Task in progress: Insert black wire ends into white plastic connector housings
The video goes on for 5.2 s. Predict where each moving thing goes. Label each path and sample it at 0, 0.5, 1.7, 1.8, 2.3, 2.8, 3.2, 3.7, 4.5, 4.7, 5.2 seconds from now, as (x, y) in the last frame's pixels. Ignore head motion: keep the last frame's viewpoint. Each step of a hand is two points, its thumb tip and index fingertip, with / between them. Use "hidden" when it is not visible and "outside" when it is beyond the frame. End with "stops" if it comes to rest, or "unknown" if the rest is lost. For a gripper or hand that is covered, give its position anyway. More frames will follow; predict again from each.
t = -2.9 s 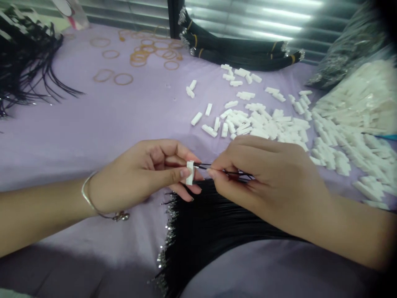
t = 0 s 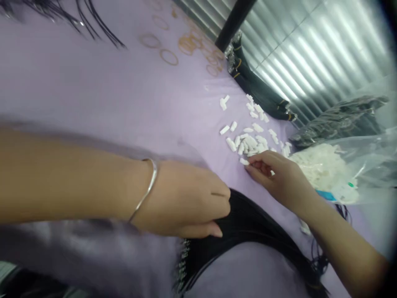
white plastic connector housing: (244, 161) (231, 161) (239, 165) (240, 164) (245, 166) (245, 169) (241, 162) (234, 161) (232, 163) (236, 164) (237, 166)
black wires with metal tips: hidden hidden (231, 181) (232, 175) (225, 177) (220, 177) (236, 171) (234, 174) (231, 176) stops
left hand: (221, 220)/(217, 214) (237, 155)/(241, 169) (230, 168)/(236, 166) (231, 167)/(237, 161) (232, 169)/(234, 166) (232, 173)/(233, 170) (231, 166)/(231, 162) (238, 152)/(233, 152) (225, 164)/(223, 161) (224, 167)/(226, 163) (225, 168)/(226, 166)
right hand: (249, 166)/(250, 163) (226, 169)/(227, 181) (239, 179)/(237, 189) (240, 175)/(237, 185) (232, 177)/(231, 188) (227, 174)/(226, 186) (243, 187)/(233, 191) (246, 188)/(233, 193) (242, 183)/(238, 190) (241, 176)/(239, 186) (236, 180)/(235, 190)

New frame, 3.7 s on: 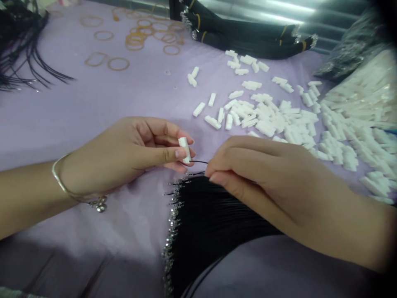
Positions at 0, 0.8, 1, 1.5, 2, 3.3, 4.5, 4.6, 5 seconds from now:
white plastic connector housing: (184, 150) (184, 152) (184, 153) (185, 154) (185, 156) stops
black wires with metal tips: (200, 162) (202, 166) (203, 167) (203, 168) (201, 168) (198, 170) (191, 165) (192, 165) (201, 169)
left hand: (195, 134)/(198, 134) (190, 154)/(193, 149) (190, 158)/(193, 151) (192, 159)/(194, 155) (192, 160)/(191, 159) (195, 164)/(196, 161) (191, 162)/(191, 157) (191, 160)/(191, 156) (194, 163)/(200, 160)
right hand: (211, 177)/(207, 185) (216, 170)/(211, 180) (217, 161)/(218, 174) (216, 166)/(218, 179) (213, 167)/(216, 182) (208, 170)/(210, 182) (198, 192)/(198, 200) (205, 187)/(204, 196) (216, 153)/(219, 165)

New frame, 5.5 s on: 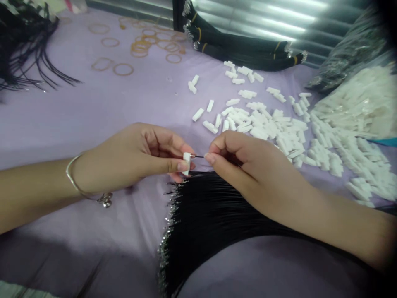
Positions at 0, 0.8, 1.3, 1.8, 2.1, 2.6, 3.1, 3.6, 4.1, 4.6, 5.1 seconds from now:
black wires with metal tips: (199, 172) (191, 172) (198, 173) (199, 172) (197, 173) (198, 174) (197, 164) (196, 162) (197, 169) (198, 166) (203, 166)
left hand: (190, 168)/(196, 164) (191, 165)/(193, 159) (192, 166)/(192, 164) (193, 168)/(191, 164) (190, 167)/(192, 163) (189, 167)/(190, 165) (190, 170)/(191, 165) (192, 167)/(196, 163) (184, 164)/(203, 157) (190, 164)/(207, 159) (197, 157)/(197, 165)
right hand: (209, 157)/(214, 169) (199, 192)/(194, 202) (211, 170)/(214, 180) (209, 168)/(212, 180) (208, 168)/(211, 179) (211, 166)/(215, 177) (209, 171)/(211, 183) (207, 166)/(207, 177) (195, 209)/(193, 213) (206, 198)/(201, 206) (212, 196)/(214, 212)

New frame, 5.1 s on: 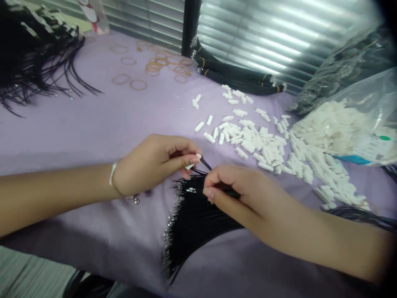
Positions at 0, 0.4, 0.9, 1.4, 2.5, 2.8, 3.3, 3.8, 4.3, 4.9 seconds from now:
white plastic connector housing: (194, 161) (190, 171) (192, 171) (192, 172) (193, 170) (195, 173) (194, 159) (192, 168) (190, 165) (192, 168)
left hand: (200, 160)/(199, 166) (197, 174)/(200, 174) (199, 173)/(202, 172) (198, 175)/(199, 173) (196, 173)/(207, 165) (195, 181)/(206, 170) (194, 166)/(206, 154) (197, 168)/(207, 168) (197, 163)/(203, 167) (200, 167)/(205, 168)
right hand: (210, 189)/(211, 202) (212, 184)/(212, 196) (214, 186)/(216, 196) (212, 186)/(217, 197) (206, 183)/(207, 195) (205, 182)/(203, 193) (213, 190)/(206, 192) (205, 190)/(202, 199) (211, 173)/(214, 185) (211, 171)/(214, 183)

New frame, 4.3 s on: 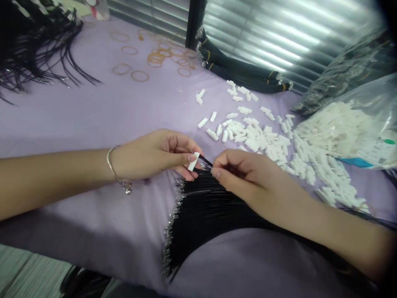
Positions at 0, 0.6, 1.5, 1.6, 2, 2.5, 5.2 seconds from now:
white plastic connector housing: (194, 161) (184, 170) (179, 171) (178, 171) (180, 173) (182, 174) outside
black wires with metal tips: (207, 164) (201, 168) (200, 169) (199, 168) (199, 169) (196, 169) (358, 218)
left hand: (200, 160)/(207, 164) (203, 164)/(209, 165) (203, 166)/(206, 167) (203, 166)/(207, 167) (204, 169)/(208, 169) (204, 170)/(207, 171) unknown
right hand: (216, 171)/(217, 183) (215, 169)/(217, 181) (214, 168)/(216, 178) (214, 168)/(215, 177) (213, 169)/(215, 180) (210, 167)/(212, 179) outside

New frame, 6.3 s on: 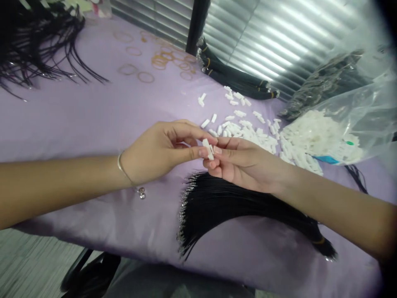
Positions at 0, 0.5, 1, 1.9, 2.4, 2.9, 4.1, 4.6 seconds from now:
white plastic connector housing: (208, 149) (201, 127) (200, 148) (199, 160) stops
black wires with metal tips: hidden hidden (203, 171) (212, 166) (212, 167) (209, 168) stops
left hand: (212, 153)/(219, 145) (206, 124)/(205, 132) (206, 146)/(210, 144) (208, 157)/(211, 158) stops
right hand: (211, 150)/(207, 144) (207, 174)/(209, 178) (211, 173)/(210, 178) (218, 167)/(218, 176) (218, 170)/(219, 179) (215, 171)/(217, 180) (214, 168)/(215, 178) (215, 167)/(215, 177)

